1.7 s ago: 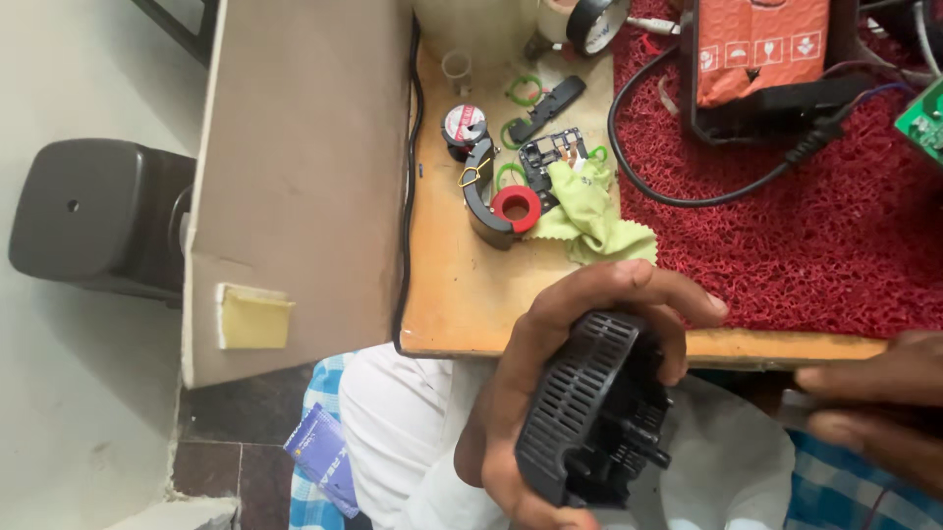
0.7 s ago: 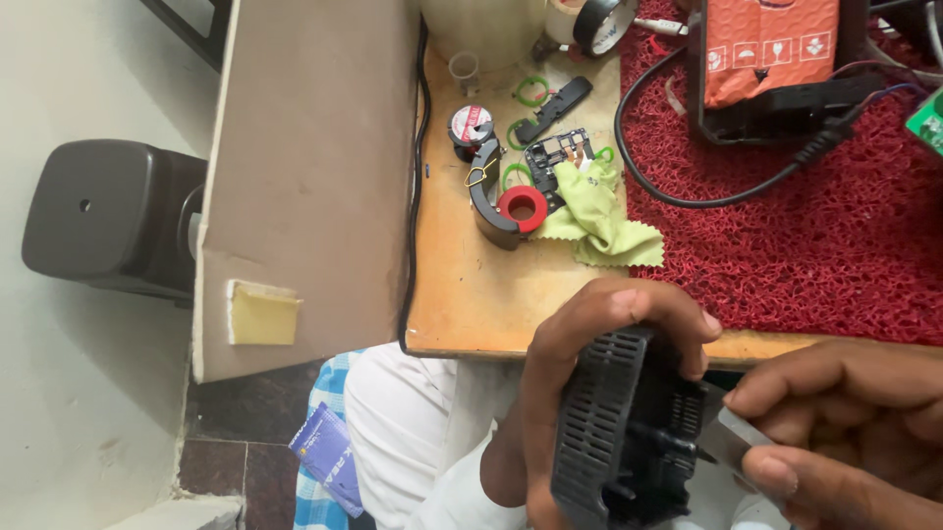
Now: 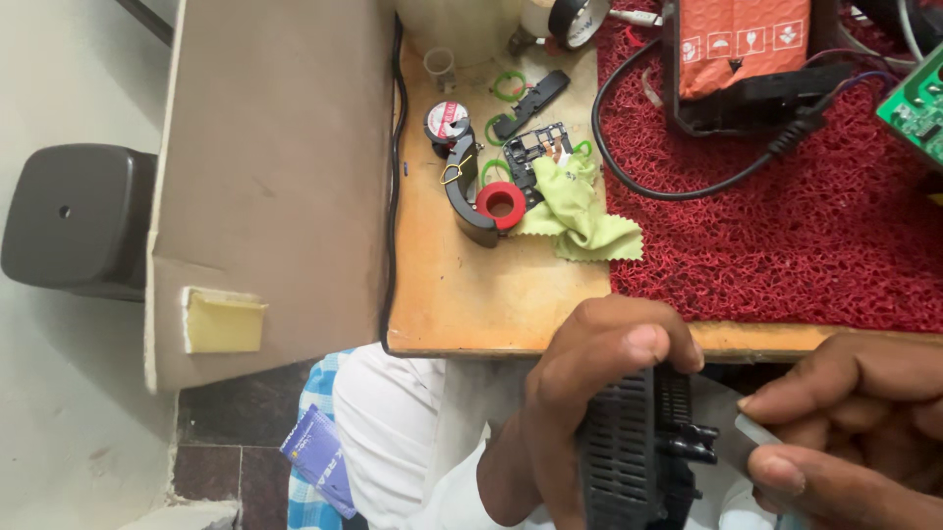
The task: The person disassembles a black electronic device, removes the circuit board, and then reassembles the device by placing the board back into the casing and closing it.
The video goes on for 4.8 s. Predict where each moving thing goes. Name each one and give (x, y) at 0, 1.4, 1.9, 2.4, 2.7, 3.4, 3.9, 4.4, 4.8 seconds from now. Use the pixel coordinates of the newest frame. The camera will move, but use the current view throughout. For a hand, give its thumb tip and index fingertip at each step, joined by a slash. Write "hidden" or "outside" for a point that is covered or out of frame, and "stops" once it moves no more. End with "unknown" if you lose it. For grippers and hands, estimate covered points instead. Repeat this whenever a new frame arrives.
black vented plastic casing half: (637, 446) (662, 459) (667, 446) (668, 471) (686, 491) outside outside outside outside
small metal razor blade: (748, 439) (761, 455) (745, 444) (760, 253) (776, 185) stops
left hand: (659, 463)/(636, 333) (715, 450)/(664, 353) (724, 457)/(667, 323) (716, 460)/(673, 385) (730, 485)/(724, 444) outside (829, 500)/(745, 451) unknown
right hand: (767, 457)/(777, 408) (783, 475)/(791, 435) (743, 455)/(747, 434) (814, 279)/(827, 225) (769, 505)/(767, 468) outside/(852, 450) (819, 458)/(850, 424) (859, 470)/(901, 416) (889, 501)/(870, 366)

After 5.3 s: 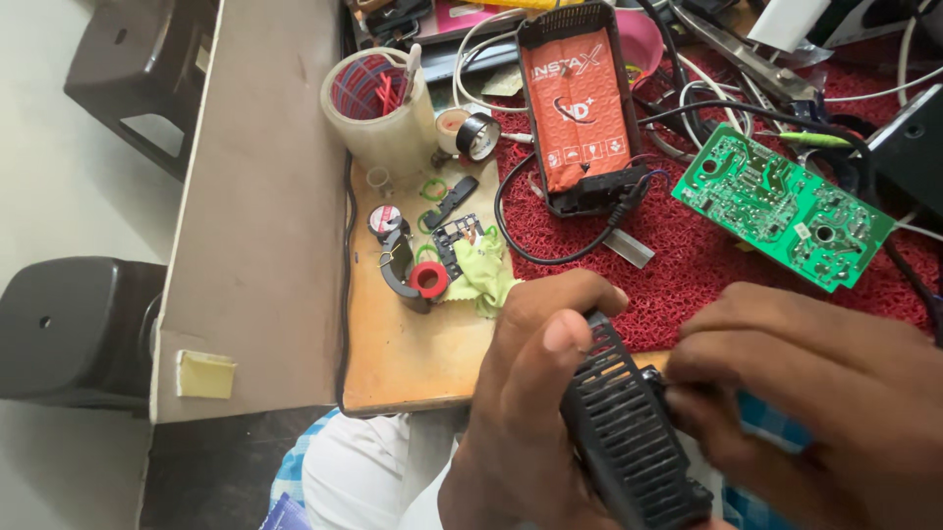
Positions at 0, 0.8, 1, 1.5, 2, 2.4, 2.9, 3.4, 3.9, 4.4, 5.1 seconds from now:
black vented plastic casing half: (631, 427) (581, 414) (573, 399) (575, 425) (509, 402) (453, 448) (493, 454) (511, 419) (547, 366) (593, 431) (483, 404)
small metal razor blade: (629, 247) (629, 247) (629, 247) (629, 247) (629, 247) (637, 247) (675, 191) (659, 197) stops
left hand: (705, 521)/(538, 354) (679, 504)/(479, 322) outside/(462, 303) (611, 465)/(522, 320) (496, 321)/(534, 306) outside/(443, 335) (487, 497)/(461, 381) (442, 355)/(511, 276) (533, 420)/(502, 285) (694, 488)/(530, 323) (524, 514)/(428, 302)
right hand: (678, 408)/(691, 364) (627, 429)/(620, 358) (658, 430)/(640, 361) (823, 138)/(809, 120) (648, 272)/(660, 250) (657, 262)/(675, 247) (649, 247)/(670, 217) (686, 260)/(685, 228) outside (778, 364)/(762, 314) (670, 205)/(680, 210)

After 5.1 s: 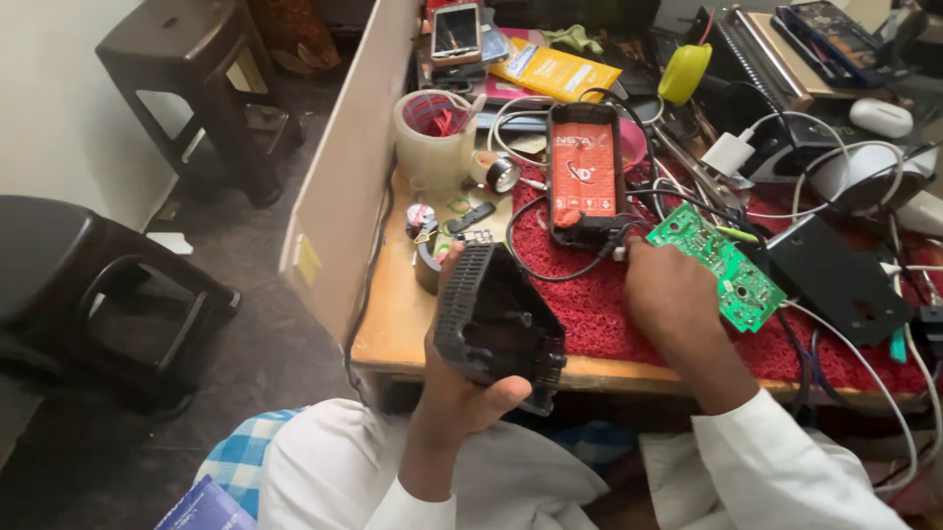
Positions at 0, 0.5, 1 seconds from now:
black vented plastic casing half: (497, 324) (488, 332) (519, 341)
small metal razor blade: (620, 253) (617, 282) (614, 315)
left hand: (524, 390)/(461, 252) (505, 390)/(456, 260) (551, 430)/(492, 273)
right hand: (634, 250)/(639, 259) (632, 266)/(638, 264) (620, 325)/(628, 307)

